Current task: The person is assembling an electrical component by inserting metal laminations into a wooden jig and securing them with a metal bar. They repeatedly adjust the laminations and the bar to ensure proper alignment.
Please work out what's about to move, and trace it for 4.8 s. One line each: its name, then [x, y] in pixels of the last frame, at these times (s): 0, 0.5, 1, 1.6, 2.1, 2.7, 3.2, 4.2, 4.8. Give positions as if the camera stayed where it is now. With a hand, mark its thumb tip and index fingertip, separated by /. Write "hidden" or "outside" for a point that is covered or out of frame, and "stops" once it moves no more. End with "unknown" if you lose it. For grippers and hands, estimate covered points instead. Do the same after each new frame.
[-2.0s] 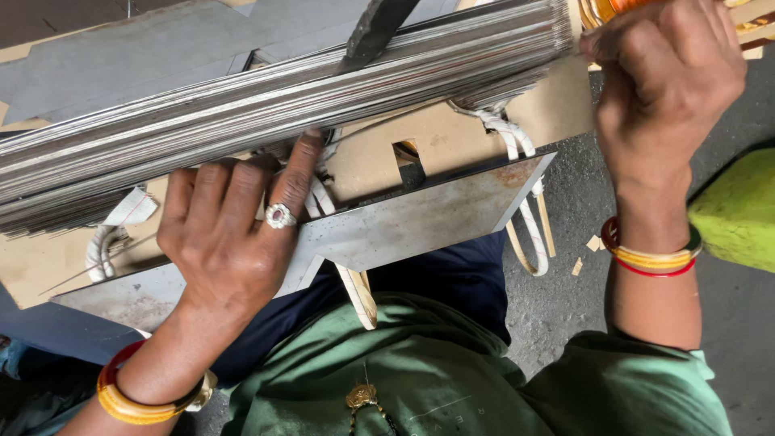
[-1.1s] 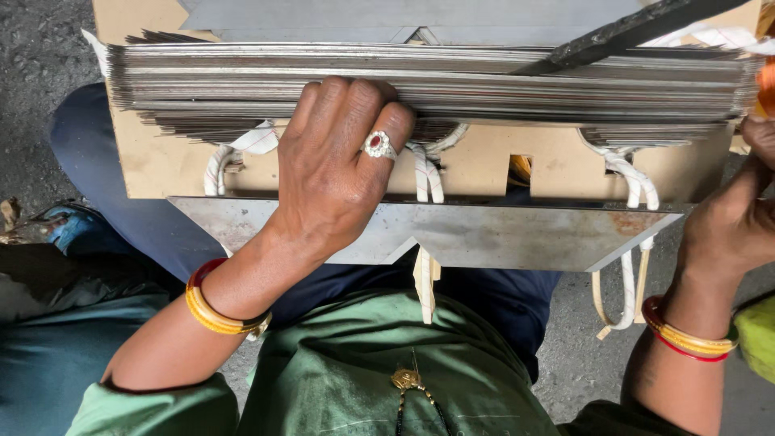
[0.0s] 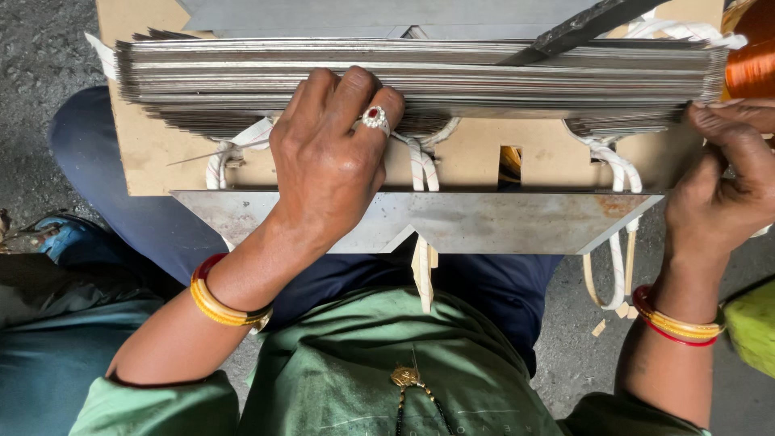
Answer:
notched steel lamination: [442, 119] [440, 119] [428, 107] [412, 110] [414, 110] [415, 113] hidden hidden hidden
notched steel lamination: [417, 214] [417, 214] [417, 214] [417, 214] [417, 214] [417, 214] [414, 213] [353, 179] [312, 117]
left hand: [366, 128]/[387, 112] [371, 147]/[391, 128] [373, 132]/[386, 117] [271, 118]/[285, 96] [267, 130]/[276, 113] [266, 138]/[274, 129] [394, 252]/[370, 173] [154, 176]/[137, 162] [105, 126]/[100, 93]
right hand: [705, 157]/[694, 129] [711, 161]/[696, 127] [705, 160]/[692, 131] [654, 161]/[635, 132] [645, 159]/[621, 136] [633, 157]/[610, 139] [433, 251]/[448, 188] [493, 198]/[485, 181] [453, 152]/[453, 133]

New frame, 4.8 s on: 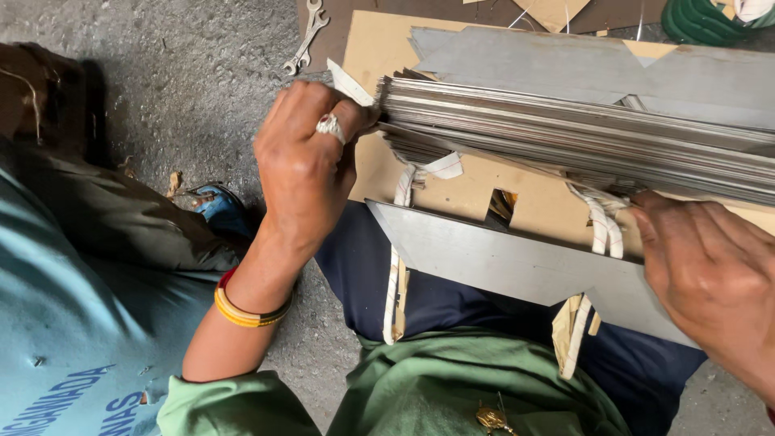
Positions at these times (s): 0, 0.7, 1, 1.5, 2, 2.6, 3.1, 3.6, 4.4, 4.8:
notched steel lamination: [509, 161] [544, 159] [571, 168] [578, 167] [591, 175] [584, 174] [602, 171] [600, 168] [606, 171] [613, 170]
left hand: [348, 138]/[365, 115] [407, 142]/[411, 118] [479, 145]/[470, 148] [523, 167]/[525, 144] [608, 169]/[636, 156] [604, 165]/[632, 164] [539, 161]/[564, 141] [419, 153]/[422, 148] [442, 156]/[458, 155] [464, 158]/[469, 152]
right hand: [645, 223]/[650, 204] [684, 190]/[717, 192] [705, 190]/[715, 202] outside outside outside outside outside outside outside

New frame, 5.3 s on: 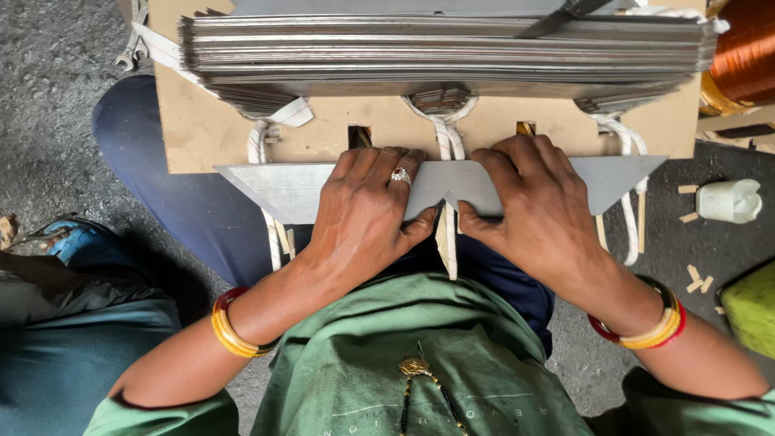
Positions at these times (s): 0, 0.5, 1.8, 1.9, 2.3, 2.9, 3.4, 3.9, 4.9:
notched steel lamination: [446, 182] [450, 175] [493, 90] [498, 91] [489, 87] [447, 96] [446, 83] [441, 87] hidden
left hand: [429, 212]/[403, 177] [416, 195]/[427, 168] [455, 94]/[488, 61] [472, 96]/[494, 71] [463, 81]/[485, 50] [413, 88]/[418, 82] [308, 82]/[327, 60] [294, 104]/[308, 93] [405, 195]/[394, 133]
right hand: [463, 206]/[483, 157] [486, 199]/[493, 176] [759, 95]/[748, 86] [763, 92]/[756, 84] [741, 96]/[738, 85] [693, 125]/[682, 111] [672, 118]/[657, 96] [662, 115]/[641, 96] [479, 208]/[494, 145]

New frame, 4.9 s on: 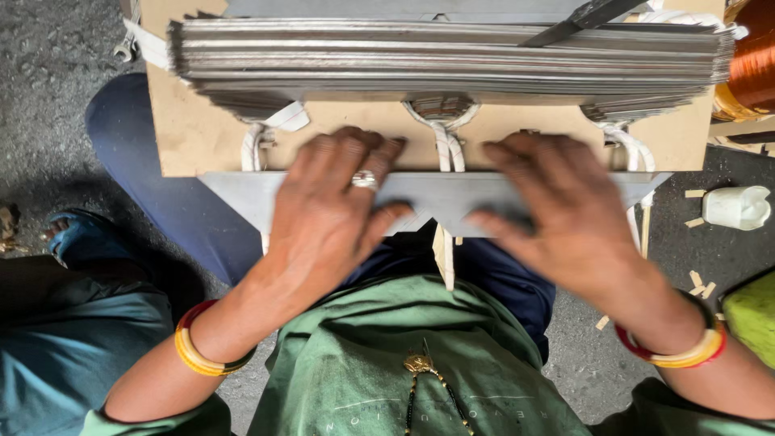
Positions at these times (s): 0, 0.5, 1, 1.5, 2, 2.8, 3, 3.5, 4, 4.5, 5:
dark metal knife: [593, 15] [593, 15] [593, 15] [593, 15] [593, 15] [593, 15] [593, 15] [593, 15] [593, 15] [593, 15] outside
notched steel lamination: [432, 197] [439, 195] [436, 194] [441, 207] [362, 112] [358, 101] [361, 97] [366, 94] [381, 96] [397, 96] [406, 98]
left hand: [401, 204]/[391, 142] [418, 240]/[406, 159] [412, 226]/[395, 159] [373, 211]/[408, 187] [176, 95]/[146, 61] [166, 94]/[158, 79] [172, 90]/[150, 84] [174, 110]/[156, 104] [186, 121]/[190, 112] [414, 121]/[423, 95] [418, 89]/[427, 78]
right hand: [477, 219]/[494, 155] [454, 225]/[467, 166] [452, 230]/[477, 166] [511, 220]/[519, 204] [524, 159]/[525, 148] [512, 137]/[513, 124] [506, 132]/[509, 118] [491, 97]/[505, 83] [503, 96]/[524, 102] [515, 90]/[529, 93] [646, 22]/[649, 18]

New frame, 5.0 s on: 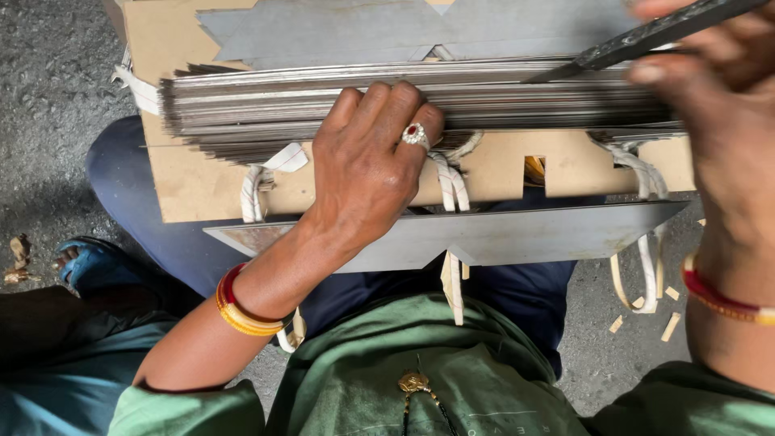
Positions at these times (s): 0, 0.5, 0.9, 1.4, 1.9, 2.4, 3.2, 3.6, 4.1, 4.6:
dark metal knife: [660, 31] [648, 153] [623, 145] [647, 165] [619, 54] [601, 60] stops
notched steel lamination: [406, 136] [418, 137] [427, 139] [424, 138] [420, 128] [430, 130] [436, 131] [440, 129] hidden hidden
left hand: [417, 130]/[426, 120] [421, 128]/[420, 123] [411, 136]/[417, 132] [424, 138]/[429, 132] [292, 167]/[293, 138] [235, 160]/[241, 151] [265, 139]/[273, 157] [265, 140]/[268, 156] [430, 263]/[410, 207] [405, 247]/[415, 222]
right hand: [655, 54]/[658, 50] [669, 173]/[681, 163] [619, 170]/[621, 162] [630, 176]/[618, 167] [594, 86]/[622, 53] [614, 133]/[601, 134] [630, 149]/[616, 143] [602, 133]/[593, 136] [471, 255]/[483, 200] [502, 245]/[512, 219]

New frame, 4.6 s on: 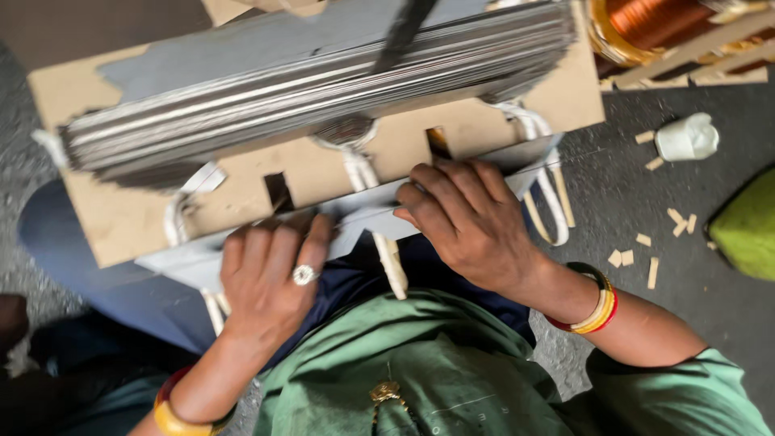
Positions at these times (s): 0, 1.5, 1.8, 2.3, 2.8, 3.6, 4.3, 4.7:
notched steel lamination: [357, 203] [351, 123] [350, 124] [332, 118] [334, 121] [336, 121] hidden hidden
left hand: [327, 234]/[324, 206] [311, 135]/[307, 120] [305, 137]/[303, 127] [205, 154]/[210, 141] [214, 175]/[217, 156] [202, 147]/[205, 151] [356, 250]/[323, 202] [357, 251]/[324, 201]
right hand: [412, 211]/[410, 183] [602, 83]/[580, 72] [595, 89]/[576, 76] [563, 88]/[542, 75] [549, 94]/[530, 81] [540, 99]/[524, 97] [381, 237]/[381, 181] [383, 235]/[384, 182]

